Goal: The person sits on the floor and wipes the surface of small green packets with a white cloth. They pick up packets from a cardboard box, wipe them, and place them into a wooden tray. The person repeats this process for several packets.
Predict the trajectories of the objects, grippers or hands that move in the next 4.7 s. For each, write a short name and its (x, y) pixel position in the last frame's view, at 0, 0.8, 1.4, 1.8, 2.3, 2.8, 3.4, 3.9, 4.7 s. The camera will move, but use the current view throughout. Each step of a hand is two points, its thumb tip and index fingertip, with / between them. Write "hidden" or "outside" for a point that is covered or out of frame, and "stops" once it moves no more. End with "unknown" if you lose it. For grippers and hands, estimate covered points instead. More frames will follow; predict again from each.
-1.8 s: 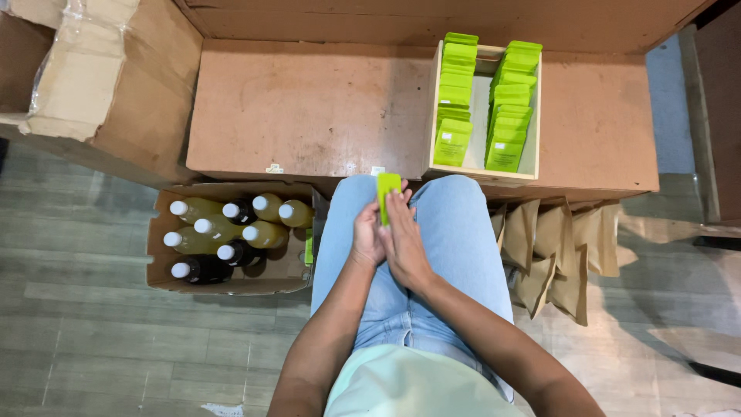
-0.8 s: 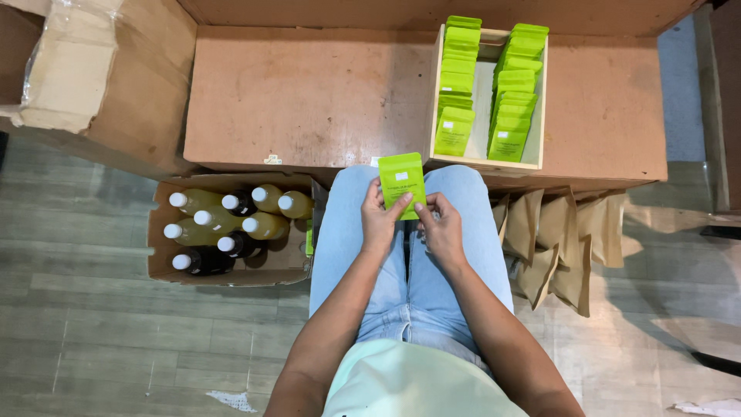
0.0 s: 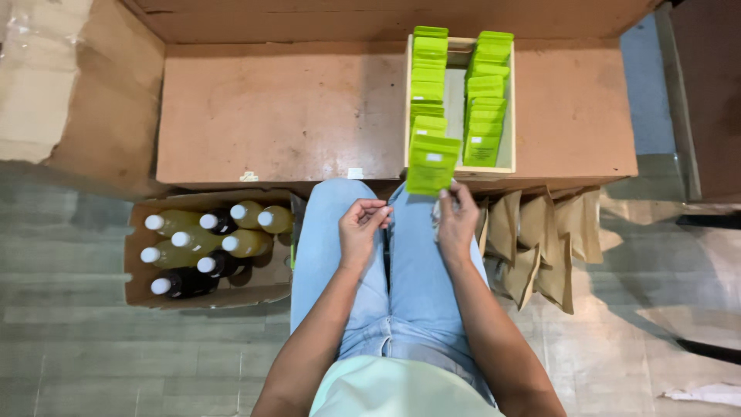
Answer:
small green packet: (432, 164) (487, 150) stops
small green packet: hidden hidden hidden hidden hidden hidden hidden (293, 252) (291, 214)
white cloth: (438, 217) (495, 190) (362, 188) (297, 210) (273, 212) (270, 208) (263, 216) (261, 219) (264, 225)
left hand: (387, 208)/(384, 204) (385, 204)/(392, 203) (359, 197)/(350, 189) (224, 222)/(223, 220) (267, 257)/(267, 259) (290, 262)/(284, 259) (299, 263)/(289, 260) (291, 261)/(294, 261) (292, 227)/(286, 204)
right hand: (438, 193)/(435, 189) (508, 163)/(506, 150) (356, 193)/(360, 172) (298, 213)/(306, 200) (271, 219)/(272, 207) (269, 211)/(272, 202) (260, 217)/(262, 204) (260, 220)/(263, 211) (272, 223)/(259, 211)

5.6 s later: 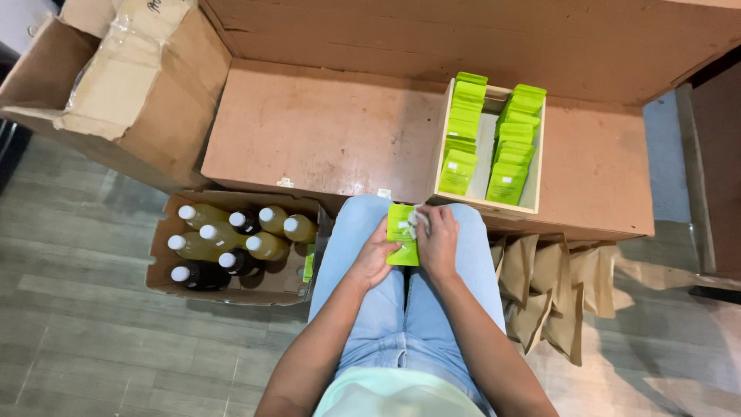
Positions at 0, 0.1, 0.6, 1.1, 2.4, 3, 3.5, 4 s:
small green packet: (403, 235) (404, 234) (400, 237) (403, 231) (399, 237) (396, 227) (405, 216) (397, 218)
white cloth: (413, 222) (411, 229) (409, 217) (412, 220) (404, 209) (419, 227) (423, 239) (411, 220)
left hand: (403, 245)/(400, 209) (403, 245)/(401, 210) (395, 222)/(405, 210) (389, 214)/(400, 204) (393, 217)/(404, 210) (386, 214)/(392, 204) stops
right hand: (417, 224)/(415, 212) (415, 235)/(414, 221) (409, 225)/(409, 210) (412, 230)/(405, 226) (407, 217)/(402, 204) (422, 240)/(424, 218) (414, 237)/(417, 217) (410, 233)/(411, 203)

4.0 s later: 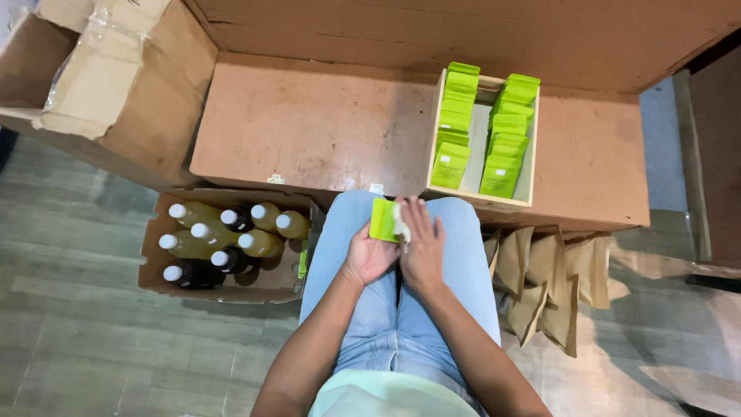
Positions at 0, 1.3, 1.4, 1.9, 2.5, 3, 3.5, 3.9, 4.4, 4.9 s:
small green packet: (387, 220) (407, 210) (403, 211) (408, 182) (504, 176) stops
white cloth: (401, 222) (425, 223) (423, 225) (462, 220) (478, 224) (470, 212) (419, 215) (396, 209) (304, 219) (303, 215)
left hand: (375, 211)/(400, 206) (401, 224)/(403, 210) (405, 222)/(402, 212) (404, 188)/(398, 181) (504, 172)/(487, 160) (465, 186)/(477, 187) (418, 206)/(426, 205) (390, 202)/(385, 197) (259, 244)/(254, 241) (301, 262)/(292, 265)
right hand: (400, 235)/(400, 205) (411, 230)/(412, 214) (411, 228)/(410, 227) (466, 210)/(455, 217) (481, 215)/(478, 212) (483, 204)/(487, 189) (423, 210)/(417, 194) (394, 213)/(401, 204) (313, 221)/(301, 211) (310, 214)/(301, 207)

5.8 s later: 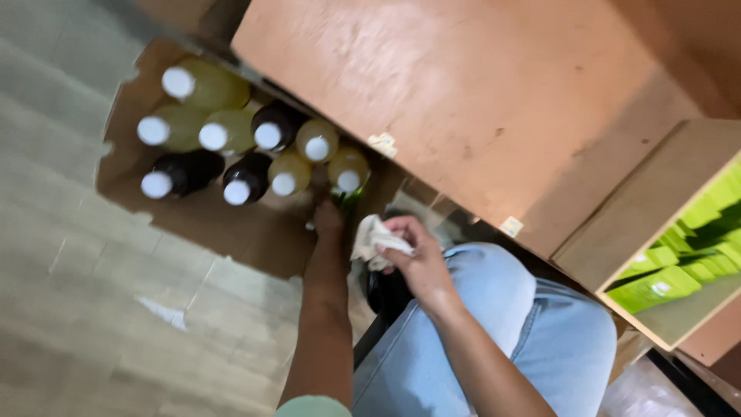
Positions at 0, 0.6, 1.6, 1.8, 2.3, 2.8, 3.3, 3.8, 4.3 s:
small green packet: (344, 204) (331, 227) (529, 346) (533, 357) (519, 335) (519, 330) (523, 326) (539, 342) (534, 347)
white cloth: (380, 241) (395, 258) (560, 412) (567, 401) (568, 391) (586, 367) (616, 371) (556, 399) (573, 370)
left hand: (333, 207)/(333, 208) (323, 237)/(317, 230) (541, 348)/(545, 302) (545, 341)/(564, 324) (528, 314)/(548, 316) (529, 334)/(542, 297) (526, 332)/(538, 292) (535, 329)/(559, 320) (542, 332)/(567, 324)
right hand: (377, 248)/(383, 228) (399, 254)/(405, 245) outside (558, 407)/(566, 404) (560, 396)/(565, 391) (573, 373)/(584, 369) (587, 375)/(594, 371) (536, 407)/(540, 402) (556, 379)/(582, 354)

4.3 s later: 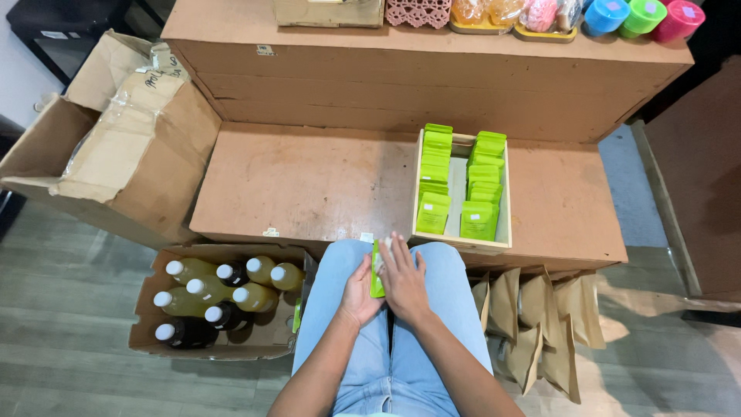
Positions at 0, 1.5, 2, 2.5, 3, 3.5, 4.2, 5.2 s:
small green packet: (379, 270) (382, 262) (400, 287) (385, 261) (383, 259) (394, 270) (386, 263) (400, 248)
white cloth: (383, 257) (388, 279) (413, 255) (394, 274) (378, 274) (407, 261) (408, 260) (415, 267)
left hand: (367, 254)/(383, 245) (373, 261)/(371, 244) (396, 277)/(402, 263) (375, 260)/(376, 245) (372, 260)/(375, 244) (385, 264)/(388, 250) (376, 260)/(379, 246) (369, 253)/(375, 240)
right hand: (381, 269)/(376, 244) (385, 284)/(377, 257) (403, 261)/(416, 253) (388, 278)/(399, 264) (376, 277)/(371, 253) (401, 265)/(420, 234) (398, 262)/(404, 245) (411, 269)/(412, 255)

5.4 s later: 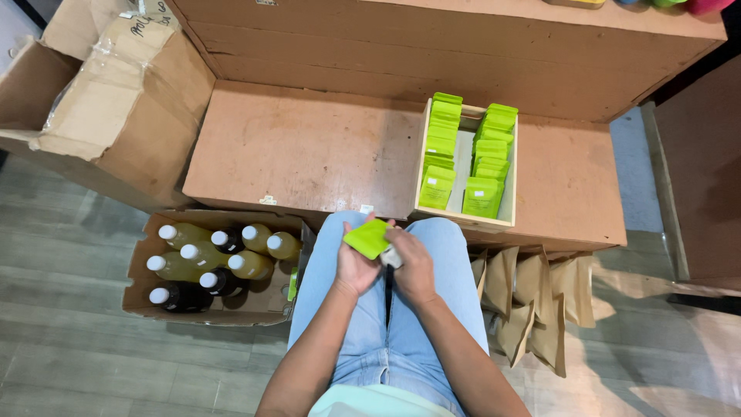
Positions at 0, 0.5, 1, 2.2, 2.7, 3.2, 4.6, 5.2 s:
small green packet: (368, 239) (358, 242) (361, 250) (361, 264) (355, 255) (362, 260) (353, 259) (366, 247)
white cloth: (391, 256) (385, 264) (396, 257) (365, 242) (352, 263) (380, 228) (349, 258) (345, 264)
right hand: (390, 249)/(385, 233) (382, 262)/(368, 238) (397, 259)/(380, 253) (365, 242)/(361, 215) (353, 262)/(342, 233) (381, 231)/(381, 203) (345, 260)/(342, 234) (348, 270)/(344, 245)

